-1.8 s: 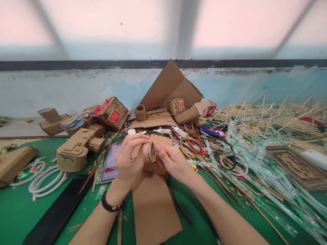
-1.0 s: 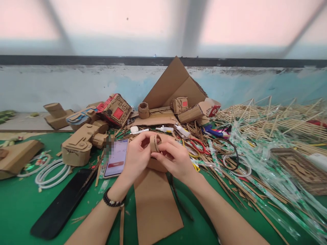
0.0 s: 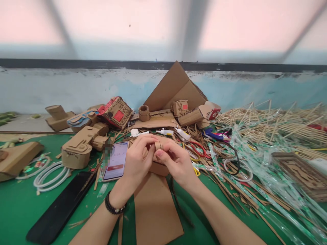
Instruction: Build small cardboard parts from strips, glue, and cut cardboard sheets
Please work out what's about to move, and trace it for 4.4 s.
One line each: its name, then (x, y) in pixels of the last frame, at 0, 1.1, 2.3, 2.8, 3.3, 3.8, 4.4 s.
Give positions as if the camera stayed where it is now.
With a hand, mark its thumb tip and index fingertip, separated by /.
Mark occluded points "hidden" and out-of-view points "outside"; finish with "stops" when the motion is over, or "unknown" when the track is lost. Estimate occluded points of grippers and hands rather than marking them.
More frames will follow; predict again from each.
small cardboard strip ring: (158, 147) (159, 152) (156, 152) (158, 155) stops
left hand: (155, 143)/(158, 144) (156, 147)/(162, 147) (161, 145)/(160, 144) (158, 147)/(159, 147) (159, 146)/(163, 147) (159, 146)/(162, 147) (162, 147)/(163, 147)
right hand: (157, 151)/(162, 160) (160, 143)/(165, 156) (161, 148)/(158, 152) (159, 152)/(169, 161) (162, 153)/(166, 161) (163, 150)/(161, 156) (164, 150)/(158, 152)

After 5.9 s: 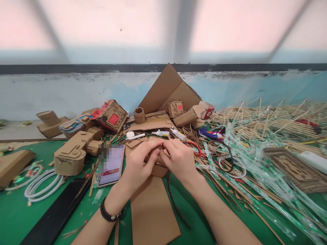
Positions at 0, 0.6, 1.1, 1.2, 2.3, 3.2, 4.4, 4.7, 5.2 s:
small cardboard strip ring: (160, 151) (161, 147) (150, 139) (150, 140) (153, 147) (151, 146) (147, 152) stops
left hand: (158, 151)/(163, 142) (145, 142)/(155, 136) (148, 138)/(150, 134) (145, 137)/(149, 134) (161, 157)/(153, 135) (156, 152)/(153, 132) (151, 147)/(153, 145) stops
right hand: (162, 146)/(161, 149) (164, 144)/(166, 154) (156, 144)/(158, 144) (160, 141)/(159, 140) (162, 139)/(159, 147) (153, 153)/(154, 152) (148, 162)/(149, 165) stops

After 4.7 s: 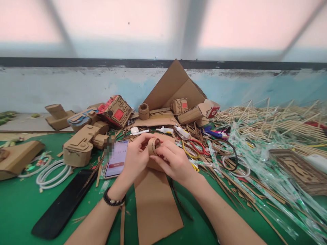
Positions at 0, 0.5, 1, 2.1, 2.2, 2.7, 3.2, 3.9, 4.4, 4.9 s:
small cardboard strip ring: (154, 146) (152, 146) (155, 146) (151, 145) (152, 146) (156, 160) (155, 157) (156, 159) (158, 157) (158, 155)
left hand: (157, 143)/(158, 142) (158, 143)/(157, 141) (155, 145)/(157, 142) (154, 140)/(154, 138) (154, 141)/(153, 138) (158, 154)/(158, 149) (155, 149)/(156, 145) (158, 150)/(159, 146) stops
right hand: (154, 157)/(155, 159) (154, 156)/(154, 159) (152, 155)/(160, 162) (165, 138)/(163, 150) (161, 141)/(163, 157) (154, 159)/(158, 168) (156, 153)/(165, 165) (161, 152)/(168, 164) (162, 150)/(162, 159) (162, 150)/(159, 158)

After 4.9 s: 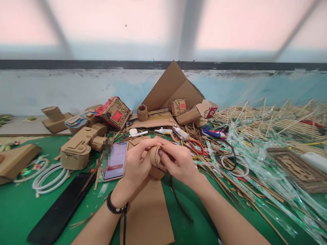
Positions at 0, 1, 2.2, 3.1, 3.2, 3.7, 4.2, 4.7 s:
small cardboard strip ring: (157, 157) (153, 154) (155, 158) (142, 141) (142, 141) (146, 146) (157, 145) (156, 142)
left hand: (156, 149)/(160, 146) (154, 147)/(157, 144) (157, 151)/(160, 147) (148, 134)/(147, 135) (149, 134)/(149, 134) (150, 137)/(149, 137) (151, 137)/(154, 131) (164, 150)/(159, 129)
right hand: (161, 151)/(158, 159) (157, 155)/(160, 159) (158, 157)/(165, 165) (168, 138)/(165, 138) (162, 144)/(160, 140) (164, 142)/(161, 142) (165, 141)/(163, 148) (165, 139)/(163, 141)

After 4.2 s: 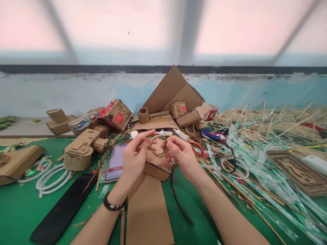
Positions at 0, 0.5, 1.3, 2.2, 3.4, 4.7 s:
left hand: (152, 139)/(155, 133) (164, 152)/(159, 132) (156, 152)/(156, 137) (163, 152)/(162, 142) (153, 152)/(157, 140) (157, 151)/(159, 142)
right hand: (165, 143)/(163, 149) (165, 141)/(163, 143) (155, 154)/(151, 156) (163, 145)/(160, 143) (154, 155)/(151, 154) (155, 157)/(148, 157)

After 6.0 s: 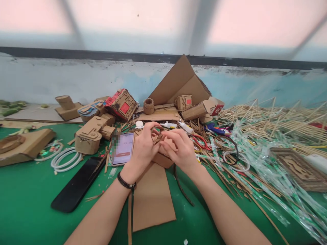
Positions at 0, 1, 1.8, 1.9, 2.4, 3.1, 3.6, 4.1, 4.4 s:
left hand: (162, 136)/(160, 127) (161, 139)/(160, 128) (158, 139)/(160, 129) (158, 139)/(160, 129) (156, 141)/(160, 129) (156, 140)/(160, 128) (158, 140)/(160, 127) (162, 137)/(158, 126) (164, 136)/(160, 127)
right hand: (164, 142)/(161, 136) (164, 142)/(161, 143) (165, 141)/(161, 143) (165, 142)/(160, 143) (164, 143)/(159, 142) (164, 144)/(158, 142) (163, 145)/(158, 143) (164, 142)/(160, 139) (165, 138)/(167, 143)

